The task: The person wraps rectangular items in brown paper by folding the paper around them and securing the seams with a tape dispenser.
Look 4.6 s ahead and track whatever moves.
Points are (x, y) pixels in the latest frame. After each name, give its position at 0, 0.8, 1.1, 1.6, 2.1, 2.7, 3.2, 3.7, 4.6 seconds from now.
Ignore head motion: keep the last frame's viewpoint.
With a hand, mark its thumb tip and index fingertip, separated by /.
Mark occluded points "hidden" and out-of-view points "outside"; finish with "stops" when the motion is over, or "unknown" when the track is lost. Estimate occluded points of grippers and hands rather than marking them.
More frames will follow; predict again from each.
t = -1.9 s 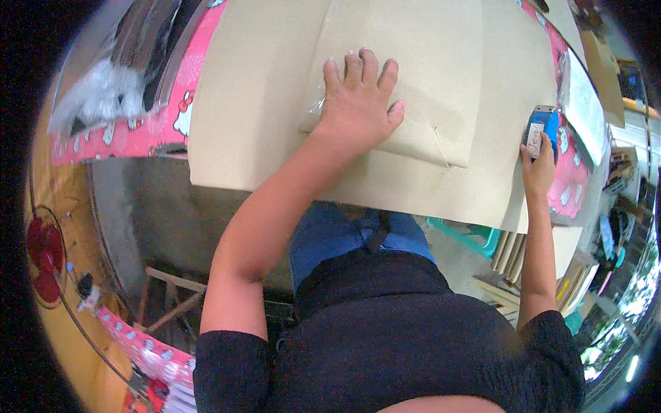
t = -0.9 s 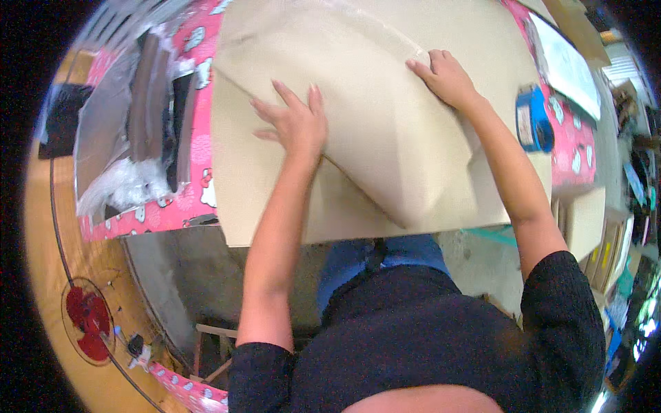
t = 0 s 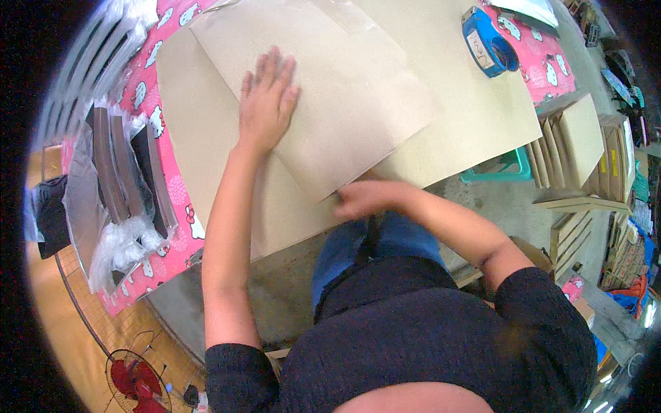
brown paper-wrapped parcel: (315, 88) (324, 82) (326, 94) (328, 82) (328, 89) (329, 91) (309, 64) (299, 55) (295, 48)
left hand: (299, 89)/(289, 56) (281, 132)/(228, 108) (333, 171)/(305, 151) (275, 116)/(278, 131) (264, 114)/(268, 122) (291, 72)/(268, 55) (318, 116)/(295, 71) (312, 122)/(299, 79) (306, 118)/(290, 81)
right hand: (324, 214)/(314, 178) (399, 59)/(395, 30) (385, 122)/(381, 94) (387, 57)/(385, 71) (384, 92)/(381, 98) (326, 99)/(305, 48) (333, 100)/(303, 60) (374, 88)/(348, 40) (371, 95)/(355, 79)

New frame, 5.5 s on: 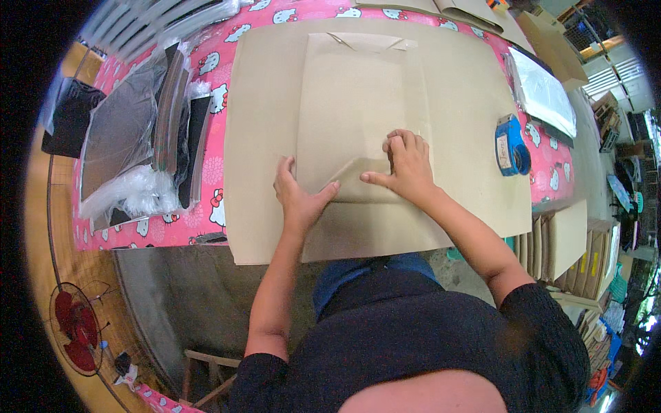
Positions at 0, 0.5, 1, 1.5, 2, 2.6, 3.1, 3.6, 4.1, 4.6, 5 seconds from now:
blue tape dispenser: (511, 147) (511, 147) (418, 121) (430, 171) (449, 158) (488, 127) stops
brown paper-wrapped parcel: (362, 119) (361, 119) (360, 120) (357, 128) (360, 126) (403, 118) stops
left hand: (327, 179)/(291, 156) (325, 183)/(288, 161) (325, 178)/(287, 161) (326, 178)/(284, 168) (372, 154)/(330, 130) (476, 229)/(496, 244) unknown
right hand: (367, 175)/(390, 150) (479, 141)/(505, 123) (431, 152)/(421, 99) (443, 179)/(415, 148) (425, 151)/(425, 147) (464, 148)/(474, 129) (461, 147)/(470, 131) stops

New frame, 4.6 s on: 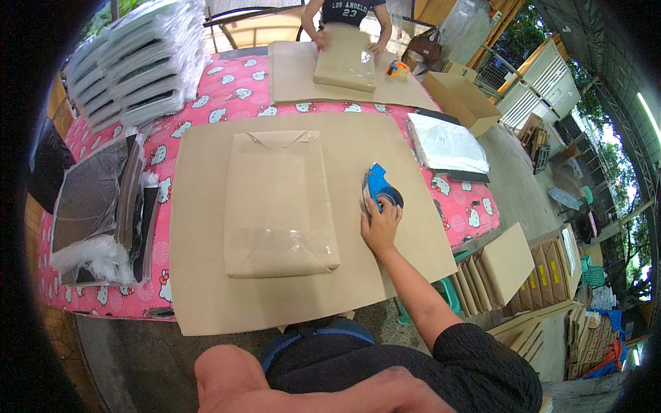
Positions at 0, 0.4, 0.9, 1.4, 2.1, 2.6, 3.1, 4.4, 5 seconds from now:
brown paper-wrapped parcel: (279, 202) (279, 202) (279, 202) (279, 202) (279, 202) (279, 202) (265, 204) (306, 196) (530, 207)
right hand: (366, 214)/(370, 199) (364, 215)/(368, 199) (363, 216)/(367, 199) (364, 214)/(368, 198) (365, 215)/(368, 199) (341, 212)/(355, 189) (314, 214)/(332, 194) (441, 186)/(408, 128) (454, 253)/(466, 233)

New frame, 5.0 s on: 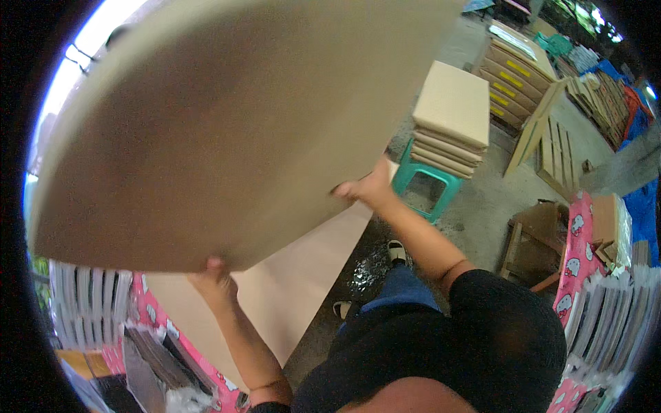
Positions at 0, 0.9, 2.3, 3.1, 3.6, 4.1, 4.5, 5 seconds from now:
brown paper-wrapped parcel: (243, 129) (466, 91) (448, 97) stops
bundle of black panels in clear plastic: (153, 372) hidden (158, 398) (161, 337) (164, 253) (165, 274) (173, 259) (226, 248)
left hand: (210, 255)/(189, 230) (425, 106)/(417, 110) (197, 405)/outside (186, 386)/(182, 370) (184, 314)/(161, 309) (191, 319)/(170, 321) (223, 304)/(210, 306) (232, 285)/(241, 291)
right hand: (329, 192)/(337, 150) (483, 118)/(480, 127) (163, 363)/(176, 360) (224, 339)/(191, 299) (197, 215)/(190, 173) (216, 242)/(204, 205) (226, 247)/(223, 221) (249, 226)/(264, 218)

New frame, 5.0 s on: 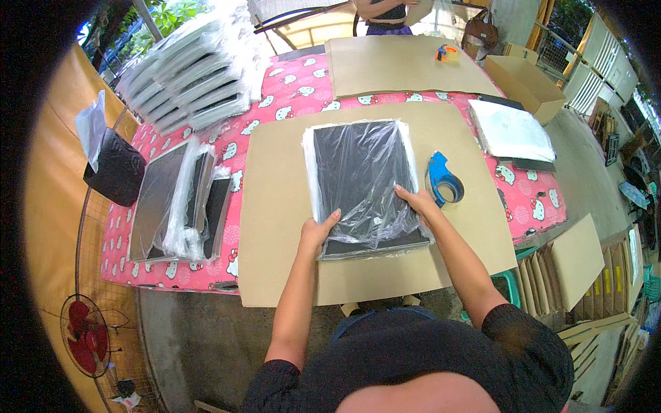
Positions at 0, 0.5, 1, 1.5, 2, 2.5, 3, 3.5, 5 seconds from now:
blue tape dispenser: (443, 181) (472, 183) (528, 201) (528, 201) (528, 201) (528, 201) (528, 201) (528, 201) (526, 192)
large brown wrapping paper sheet: (372, 201) (372, 201) (362, 205) (366, 200) (369, 196) (376, 207) (369, 197) (370, 190) (388, 207)
left hand: (338, 212)/(331, 221) (237, 251)/(227, 250) (239, 293)/(233, 293) (253, 283)/(255, 288) (391, 300)/(399, 290) (320, 177)/(312, 171) (336, 203)/(321, 182) (365, 195)/(357, 169) (320, 163)/(315, 149)
right hand: (396, 191)/(405, 197) (461, 210)/(472, 195) (508, 219)/(522, 217) (516, 214)/(522, 211) (338, 254)/(343, 247) (406, 157)/(410, 157) (356, 220)/(368, 175) (351, 197)/(357, 199) (516, 204)/(543, 187)

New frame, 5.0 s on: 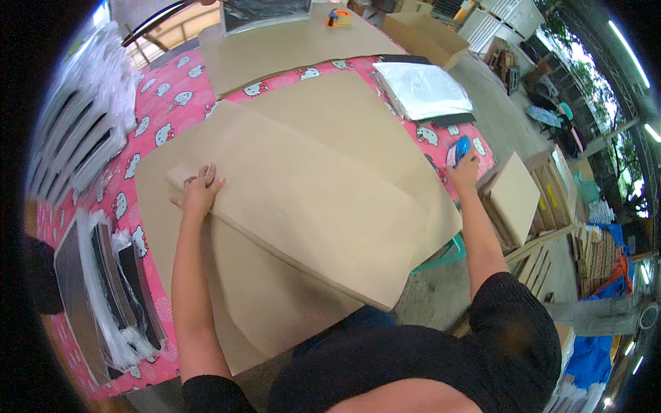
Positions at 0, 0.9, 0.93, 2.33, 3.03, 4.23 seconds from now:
blue tape dispenser: (460, 153) (222, 215) (223, 218) (456, 265) (390, 123) (393, 135)
large brown wrapping paper sheet: (310, 201) (297, 203) (297, 203) (298, 201) (303, 207) (290, 203)
left hand: (223, 180)/(212, 163) (225, 167)/(222, 158) (224, 168)/(222, 158) (219, 164)/(217, 160) (331, 276)/(297, 263) (236, 207)/(217, 204)
right hand: (449, 165)/(477, 145) (227, 226)/(232, 187) (234, 233)/(238, 193) (434, 259)/(452, 242) (390, 141)/(389, 114) (339, 176)/(346, 181)

